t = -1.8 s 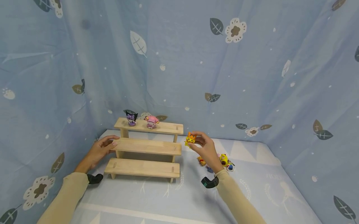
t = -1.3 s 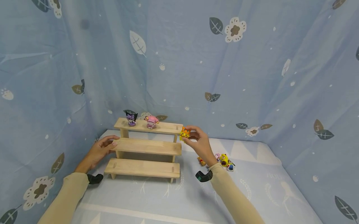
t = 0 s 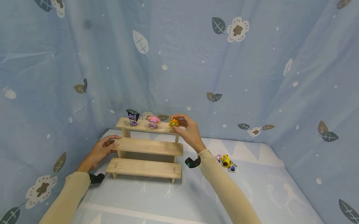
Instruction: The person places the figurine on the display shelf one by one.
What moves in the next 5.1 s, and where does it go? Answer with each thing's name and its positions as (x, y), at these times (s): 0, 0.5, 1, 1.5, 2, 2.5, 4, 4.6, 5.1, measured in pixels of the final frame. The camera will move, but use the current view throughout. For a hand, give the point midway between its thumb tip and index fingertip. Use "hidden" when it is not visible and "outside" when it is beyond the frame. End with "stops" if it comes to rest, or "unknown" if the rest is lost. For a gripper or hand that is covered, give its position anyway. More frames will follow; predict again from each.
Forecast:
right hand: (171, 122) (169, 122) (169, 124) (172, 125) (187, 128) (206, 142) (226, 157) (222, 156) (222, 158)

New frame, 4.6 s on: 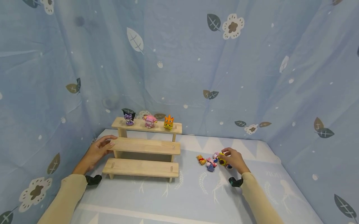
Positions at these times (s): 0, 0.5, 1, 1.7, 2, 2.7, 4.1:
yellow and black figurine: (223, 160) (223, 160) (222, 160) (226, 157) (225, 155) (217, 153) (188, 148)
right hand: (219, 154) (219, 156) (218, 157) (222, 153) (221, 151) (215, 149) (186, 145)

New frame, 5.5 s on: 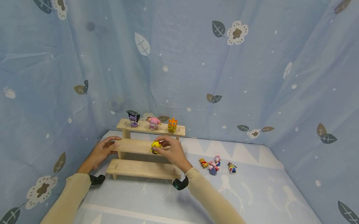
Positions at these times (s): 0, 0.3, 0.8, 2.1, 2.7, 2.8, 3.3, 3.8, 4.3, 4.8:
yellow and black figurine: (156, 147) (150, 146) (141, 145) (130, 142) stops
right hand: (152, 145) (146, 144) (137, 143) (125, 140) (124, 140) (124, 140) (129, 140) (146, 144) (164, 145) (181, 148)

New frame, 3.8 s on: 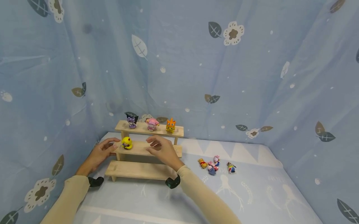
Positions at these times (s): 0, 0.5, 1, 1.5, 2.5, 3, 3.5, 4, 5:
dark blue and white figurine: (211, 171) (211, 171) (211, 171) (211, 171) (211, 171) (211, 171) (213, 169) (214, 168) (211, 158)
right hand: (144, 145) (163, 146) (180, 148) (200, 154) (211, 163) (208, 167) (208, 170) (210, 170) (209, 158)

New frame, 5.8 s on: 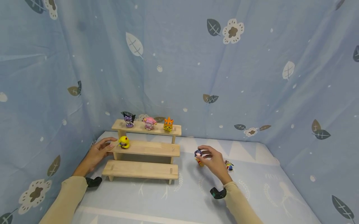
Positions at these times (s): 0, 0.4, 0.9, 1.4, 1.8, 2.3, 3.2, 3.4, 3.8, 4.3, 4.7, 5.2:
dark blue and white figurine: (198, 154) (192, 152) (186, 151) (180, 148) (174, 148) (164, 147) (146, 144) stops
right hand: (195, 153) (190, 152) (183, 150) (178, 148) (172, 147) (161, 147) (143, 145) (141, 145) (141, 146) (141, 148) (141, 147) (148, 146)

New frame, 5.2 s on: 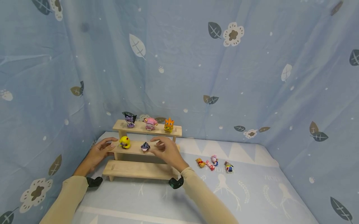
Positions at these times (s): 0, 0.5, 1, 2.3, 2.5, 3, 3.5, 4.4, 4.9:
pale pink figurine with blue outfit: (214, 161) (214, 161) hidden (215, 159) (215, 159) (214, 158) (217, 156) (216, 152) (213, 151)
right hand: (149, 146) (173, 146) (195, 149) (212, 157) (212, 158) (211, 159) (214, 158) (212, 152) (210, 151)

